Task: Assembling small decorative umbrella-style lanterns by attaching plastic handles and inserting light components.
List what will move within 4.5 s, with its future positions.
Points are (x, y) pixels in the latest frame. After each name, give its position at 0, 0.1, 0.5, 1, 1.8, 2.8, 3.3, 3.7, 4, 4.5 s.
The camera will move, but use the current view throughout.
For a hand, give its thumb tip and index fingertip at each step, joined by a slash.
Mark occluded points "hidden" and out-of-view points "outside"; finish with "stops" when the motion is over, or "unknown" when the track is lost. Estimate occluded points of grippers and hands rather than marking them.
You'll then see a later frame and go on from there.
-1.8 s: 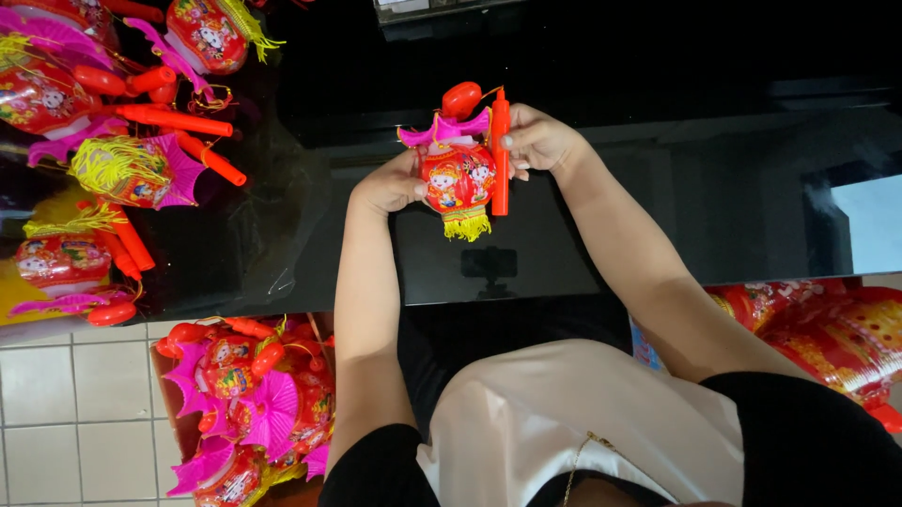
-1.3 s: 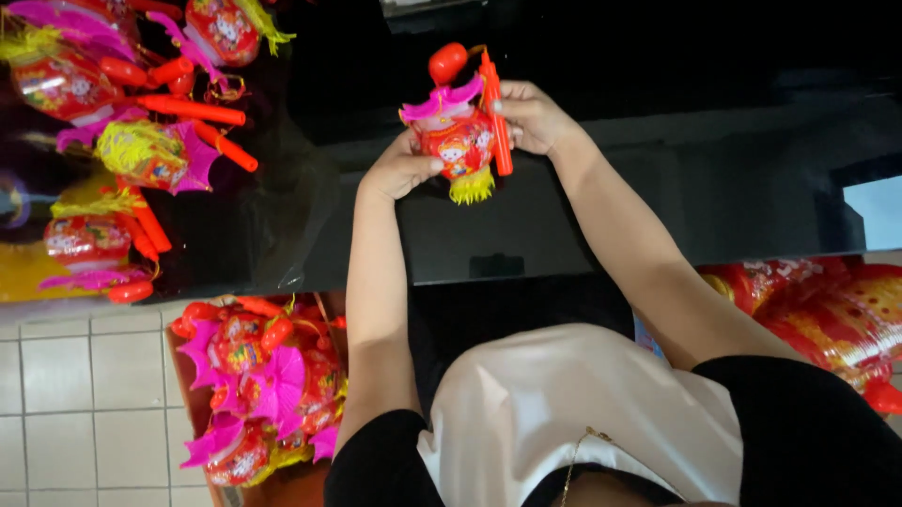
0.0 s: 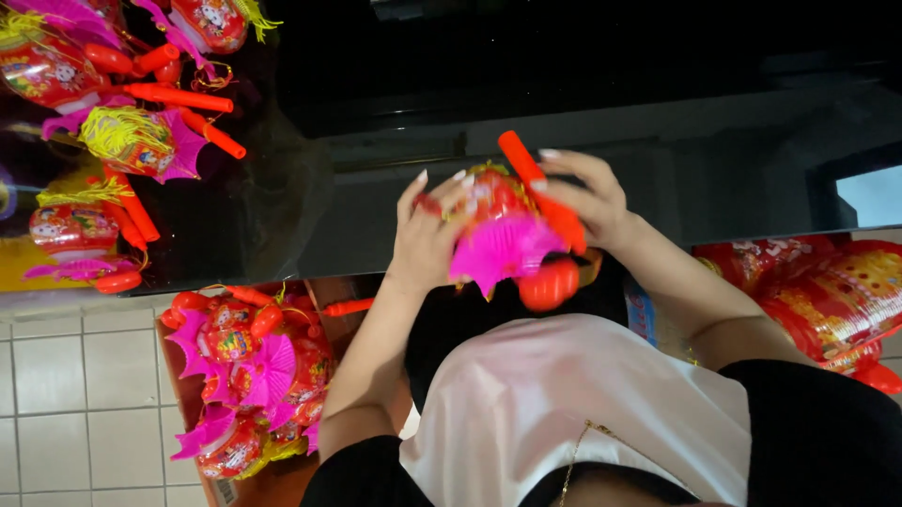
red lantern with pink canopy: (496, 225) (495, 206) (396, 141) (329, 89) stops
red plastic handle tube: (543, 190) (568, 175) (507, 116) (516, 86) (483, 81) (483, 72) (484, 80) (484, 70) (482, 67) (489, 66)
left hand: (487, 278)/(482, 205) (504, 259)/(475, 191) (413, 154)/(368, 142) (525, 99)/(488, 128) (457, 59)/(454, 56) (448, 50)/(442, 66) (454, 52)/(448, 71) (449, 51)/(449, 53) (449, 49)/(452, 62) (448, 55)/(455, 40)
right hand: (565, 243)/(534, 189) (551, 196)/(536, 163) (505, 86)/(491, 105) (517, 74)/(501, 84) (495, 97)/(488, 80) (513, 81)/(516, 85) (511, 74)/(518, 105) (512, 77)/(511, 87) (505, 75)/(508, 66) (517, 71)/(510, 73)

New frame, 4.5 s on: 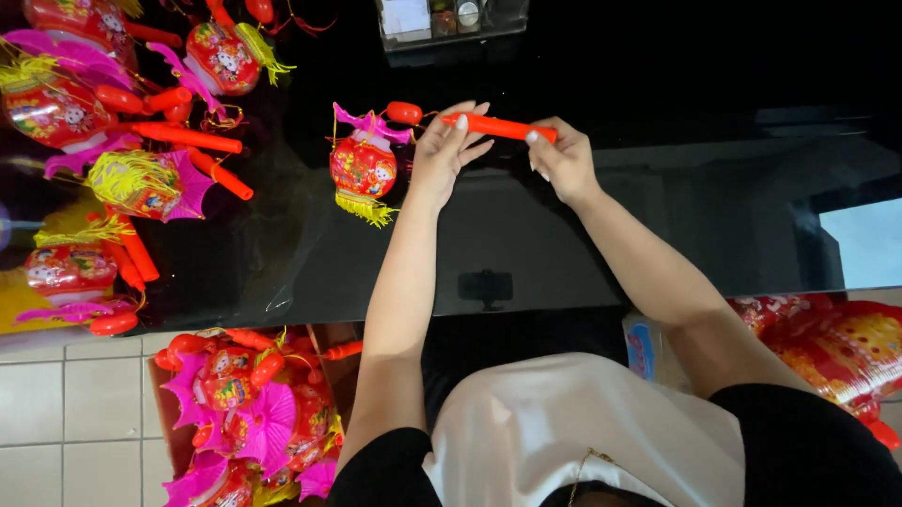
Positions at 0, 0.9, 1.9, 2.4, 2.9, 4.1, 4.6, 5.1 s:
red plastic handle tube: (503, 128) (511, 167) (563, 137) (508, 148) (500, 136) (484, 144) stops
blue and white battery: hidden (492, 145) (498, 141) (501, 152) hidden (495, 123) stops
blue and white battery: hidden (485, 153) (487, 145) hidden hidden (485, 130) stops
left hand: (464, 118)/(470, 102) (472, 123)/(490, 124) (480, 126)/(495, 118) (487, 130)/(501, 114) (451, 122)/(461, 125) (432, 109)/(447, 107) (447, 116)/(447, 101) (447, 115)/(444, 101)
right hand: (530, 133)/(523, 135) (518, 170)/(519, 148) (553, 120)/(562, 113) (493, 157)/(497, 124) (495, 146)/(499, 123) (485, 158)/(492, 155) (493, 154)/(492, 140) (486, 158)/(492, 140)

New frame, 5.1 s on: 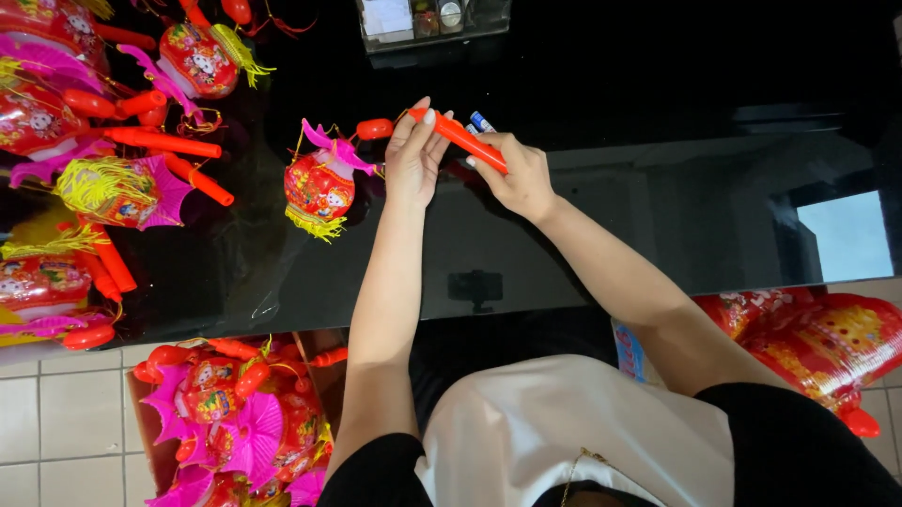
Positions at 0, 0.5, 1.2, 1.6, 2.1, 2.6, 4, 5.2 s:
red lantern with pink canopy: (318, 183) (318, 183) (318, 183) (318, 183) (318, 183) (318, 183) (318, 183) (376, 164)
left hand: (433, 115)/(429, 100) (440, 118)/(436, 101) (440, 116)/(437, 99) (439, 118)/(437, 99) (439, 119)/(436, 100) (438, 120)/(435, 102) (445, 125)/(444, 100) (401, 187)/(354, 115)
right hand: (473, 158)/(478, 140) (476, 157)/(482, 144) (486, 145)/(485, 142) (482, 145)/(489, 135) (474, 154)/(485, 140) (472, 157)/(485, 140) (481, 156)/(487, 147) (495, 154)/(471, 146)

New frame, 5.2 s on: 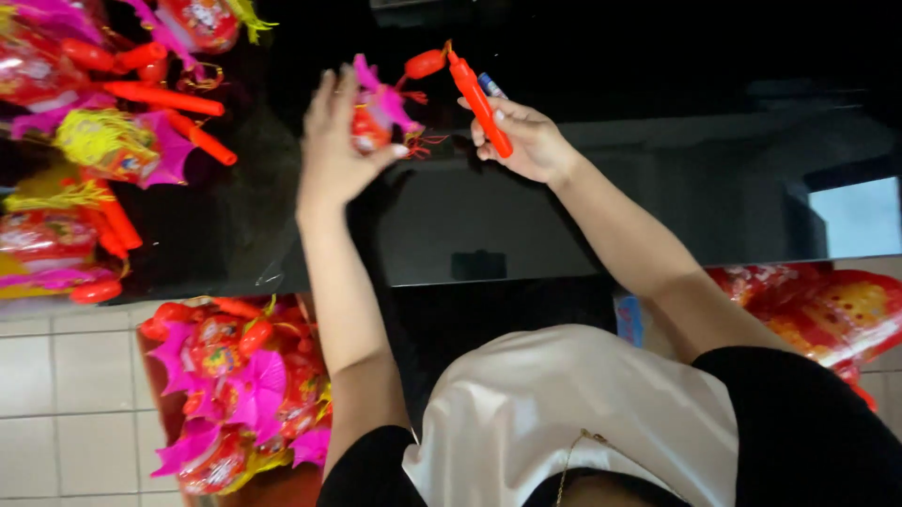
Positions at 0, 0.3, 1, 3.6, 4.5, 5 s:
red lantern with pink canopy: (371, 120) (386, 157) (414, 223) (229, 349) stops
red plastic handle tube: (481, 106) (468, 131) (431, 226) hidden hidden hidden
red lantern with pink canopy: (48, 237) (48, 237) hidden (37, 247) (505, 118) (453, 90)
red plastic handle tube: hidden hidden hidden hidden (340, 205) (381, 100)
left hand: (398, 149)/(350, 71) (391, 156)/(361, 139) (430, 263)/(388, 241) outside (410, 115)/(421, 101) (482, 125)/(414, 47)
right hand: (494, 117)/(469, 108) (477, 153)/(455, 133) (449, 254)/(416, 205) unknown

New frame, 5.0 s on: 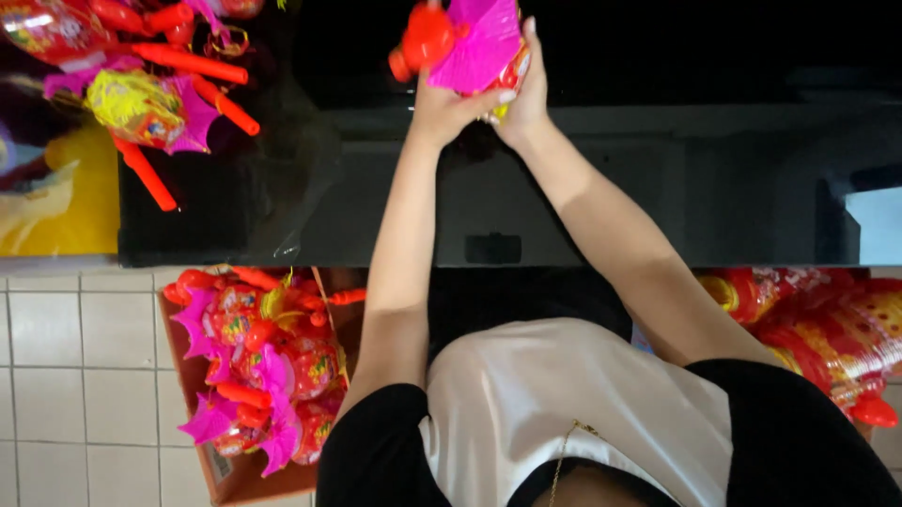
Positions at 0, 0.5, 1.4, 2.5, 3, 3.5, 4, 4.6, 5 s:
red lantern with pink canopy: (482, 54) (515, 61) (492, 88) (437, 54) (486, 72) (466, 69) (461, 77) (471, 76) (471, 92)
red plastic handle tube: (406, 59) (426, 84) (408, 141) (513, 46) (551, 52) (542, 66) (535, 78) (543, 76) (545, 70)
left hand: (512, 91)/(445, 1) (502, 107)/(461, 4) (479, 138)/(484, 55) (410, 72)/(427, 30) (487, 103)/(489, 54) (454, 83)/(465, 45) (434, 82)/(461, 58) (473, 100)/(474, 45) (445, 96)/(460, 42)
right hand: (528, 24)/(483, 37) (503, 50)/(488, 73) (497, 40)/(456, 73) (499, 63)/(499, 22) (516, 78)/(529, 45) (551, 55)/(522, 64) (545, 64)/(538, 58) (540, 67)/(524, 90) (555, 52)/(526, 58)

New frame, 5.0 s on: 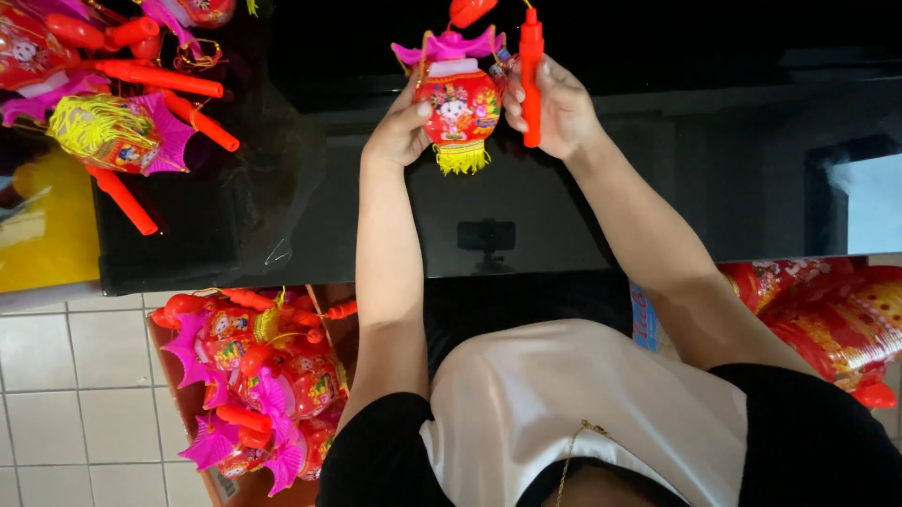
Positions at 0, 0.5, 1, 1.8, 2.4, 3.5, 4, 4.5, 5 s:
red lantern with pink canopy: (457, 104) (448, 100) (451, 106) (457, 140) (491, 129) (381, 154) (372, 136) (338, 77) (313, 79)
red plastic handle tube: (531, 80) (520, 86) (520, 86) (507, 116) (563, 104) (491, 128) (512, 112) (465, 101) (476, 105)
left hand: (430, 110)/(441, 50) (420, 115)/(444, 74) (426, 113)/(448, 88) (440, 150)/(464, 118) (501, 189)/(494, 111) (401, 160)/(351, 142) (479, 106)/(474, 99) (436, 85)/(449, 74) (423, 85)/(435, 71)
right hand: (542, 61)/(511, 68) (523, 68)/(502, 76) (522, 63)/(496, 71) (503, 69)/(485, 106) (545, 129)/(541, 124) (494, 122)/(483, 125) (510, 111)/(502, 121) (503, 116)/(492, 130) (508, 113)/(512, 125)

